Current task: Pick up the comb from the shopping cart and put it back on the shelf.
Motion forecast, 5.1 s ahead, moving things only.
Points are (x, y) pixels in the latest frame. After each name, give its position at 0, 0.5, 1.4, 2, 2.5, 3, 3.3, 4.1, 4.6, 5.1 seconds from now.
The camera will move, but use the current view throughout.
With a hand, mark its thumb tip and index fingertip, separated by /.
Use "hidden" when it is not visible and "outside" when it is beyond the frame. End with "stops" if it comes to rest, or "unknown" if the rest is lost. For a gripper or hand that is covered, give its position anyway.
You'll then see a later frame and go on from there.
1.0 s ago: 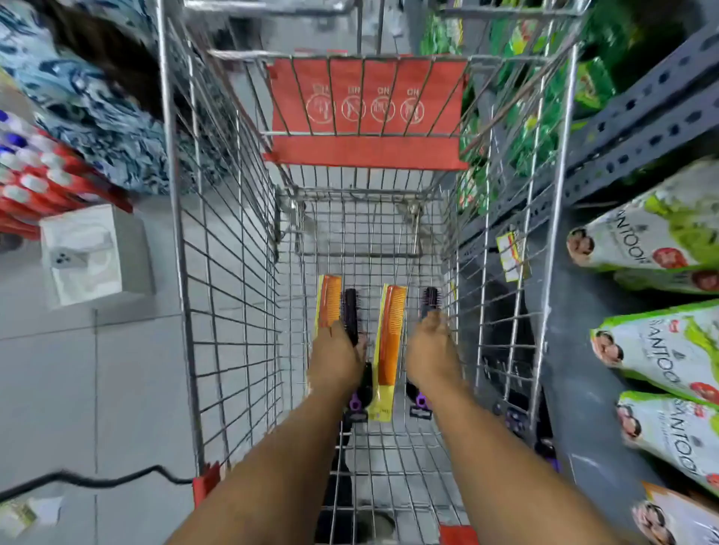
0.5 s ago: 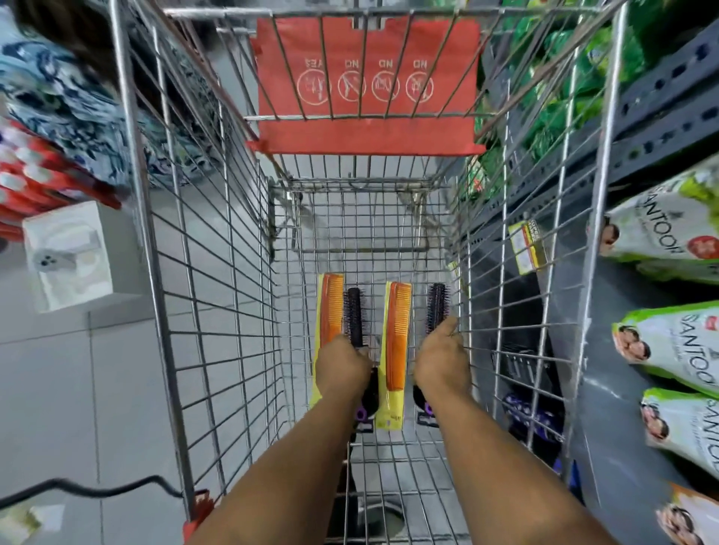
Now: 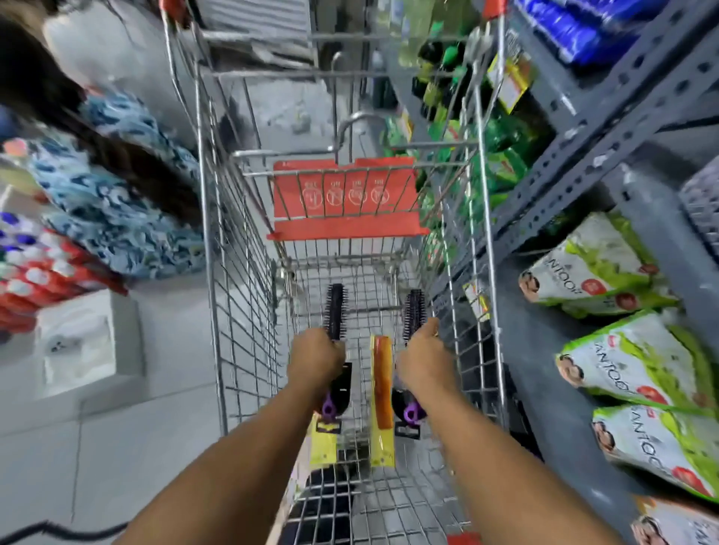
black round hairbrush with purple handle: (334, 355) (376, 300) outside outside outside outside stops
black round hairbrush with purple handle: (412, 358) (503, 336) outside outside outside outside hidden hidden hidden hidden
orange comb on yellow card: (324, 416) (324, 416) (324, 416) (324, 416) (324, 416) (324, 416) (324, 416) (324, 416) (324, 416) (325, 398)
left hand: (339, 340)/(331, 345) (402, 293)/(376, 283) outside outside outside outside outside (327, 325)/(319, 304) (321, 385)/(307, 380) (327, 387)/(318, 391)
right hand: (416, 350)/(435, 317) (503, 315)/(560, 285) unknown

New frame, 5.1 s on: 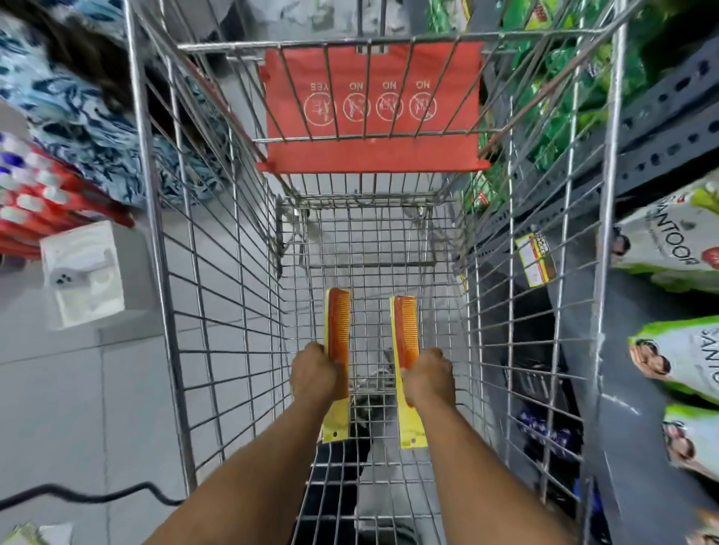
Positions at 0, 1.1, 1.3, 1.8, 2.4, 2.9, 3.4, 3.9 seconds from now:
orange comb on yellow card: (336, 364) (385, 333) (470, 358) hidden hidden hidden hidden hidden
orange comb on yellow card: (408, 371) (531, 358) (707, 435) hidden hidden hidden hidden hidden
left hand: (338, 356)/(327, 360) (402, 326)/(405, 325) (517, 352)/(523, 353) unknown
right hand: (423, 360)/(424, 363) (528, 324)/(517, 343) (693, 377)/(657, 399) unknown

